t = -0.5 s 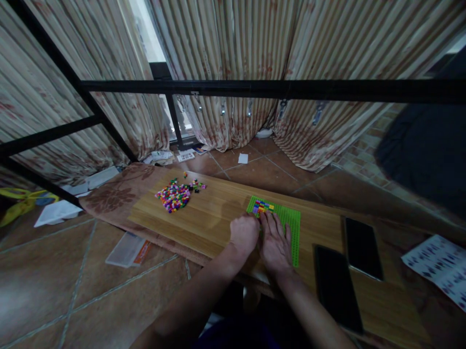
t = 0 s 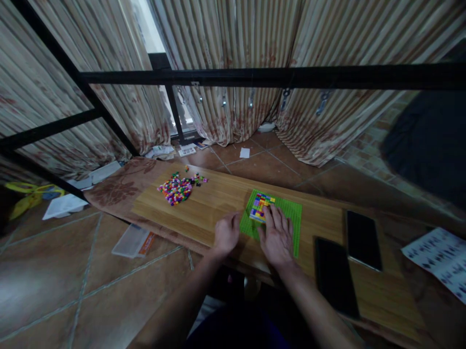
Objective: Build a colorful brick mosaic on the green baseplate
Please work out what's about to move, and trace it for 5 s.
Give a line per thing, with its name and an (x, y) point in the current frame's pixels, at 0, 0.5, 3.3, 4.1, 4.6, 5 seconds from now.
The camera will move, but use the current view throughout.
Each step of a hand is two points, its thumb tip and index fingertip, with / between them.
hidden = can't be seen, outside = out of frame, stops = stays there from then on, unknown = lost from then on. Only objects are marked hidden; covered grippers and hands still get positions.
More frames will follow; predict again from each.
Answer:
left hand: (238, 216)/(242, 216) (227, 227)/(231, 224) (220, 271)/(226, 279) (203, 206)/(207, 198) (158, 206)/(161, 198) (163, 202)/(162, 197)
right hand: (263, 227)/(265, 208) (280, 278)/(274, 266) unknown

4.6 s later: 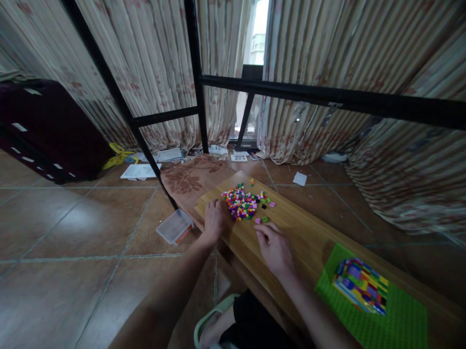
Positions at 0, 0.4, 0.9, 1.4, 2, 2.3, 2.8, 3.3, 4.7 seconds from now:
small pale brick: hidden hidden hidden hidden (351, 302) (384, 293) (360, 281) (360, 281) hidden
left hand: (219, 210)/(223, 203) (225, 209)/(225, 202) (226, 209)/(225, 202) (225, 206)/(224, 201) (227, 205)/(224, 200) (228, 205)/(224, 199) (228, 205)/(224, 200) (228, 206)/(225, 200) (355, 275)/(345, 261)
right hand: (260, 232)/(252, 230) (258, 217)/(252, 216) (251, 222)/(247, 219) (246, 219)/(246, 221) (355, 306)/(346, 295) (394, 306)/(381, 292) (361, 285)/(354, 283) (367, 289)/(356, 281) (380, 315)/(373, 293)

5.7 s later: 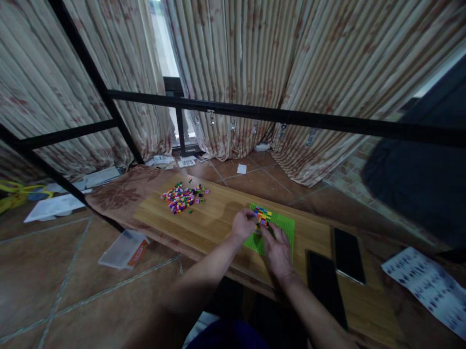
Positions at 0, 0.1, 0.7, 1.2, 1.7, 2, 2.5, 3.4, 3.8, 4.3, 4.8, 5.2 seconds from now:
small dark green brick: (190, 211) (190, 211) (190, 211) (216, 218) (250, 227) (254, 225) (247, 230) (248, 228) (251, 227) hidden hidden hidden
left hand: (256, 219)/(257, 217) (252, 217)/(254, 216) (182, 225)/(184, 222) (191, 216)/(194, 216) (248, 230)/(252, 229) (254, 226)/(258, 226) (256, 227)/(260, 227) (255, 227)/(258, 223) (256, 226)/(259, 228) (256, 230)/(259, 227) (246, 227)/(250, 223) (185, 224)/(188, 219)
right hand: (268, 238)/(260, 227) (269, 238)/(260, 226) (244, 261)/(242, 253) (247, 262)/(239, 256) (244, 257)/(240, 257) (245, 257)/(240, 257) (244, 258)/(239, 258) (244, 257)/(239, 258) (244, 258)/(239, 257) (242, 258)/(238, 257) (243, 258)/(239, 253) (243, 260)/(240, 252)

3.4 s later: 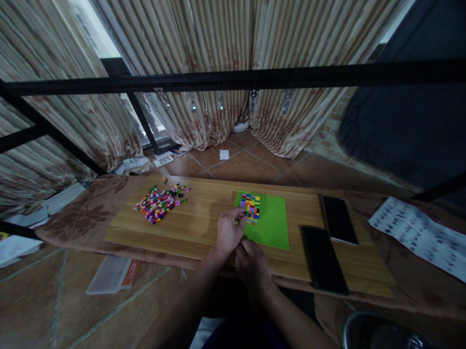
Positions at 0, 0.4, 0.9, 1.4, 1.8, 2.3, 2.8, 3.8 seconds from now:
small magenta brick: hidden hidden hidden hidden hidden (155, 223) (192, 229) (237, 214)
left hand: (245, 218)/(247, 213) (246, 217)/(249, 217) (246, 220)/(249, 217) (235, 221)/(238, 215) (167, 233)/(170, 226) (157, 227)/(159, 220) (192, 229)/(198, 226) (242, 215)/(246, 213)

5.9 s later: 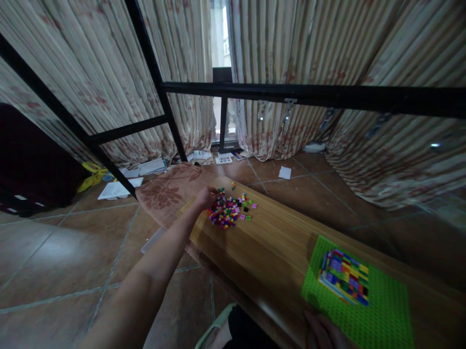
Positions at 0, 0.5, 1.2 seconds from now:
small pink brick: hidden (214, 202) (320, 280)
left hand: (217, 196)/(220, 195) (220, 203)/(217, 205) (324, 283)/(319, 281)

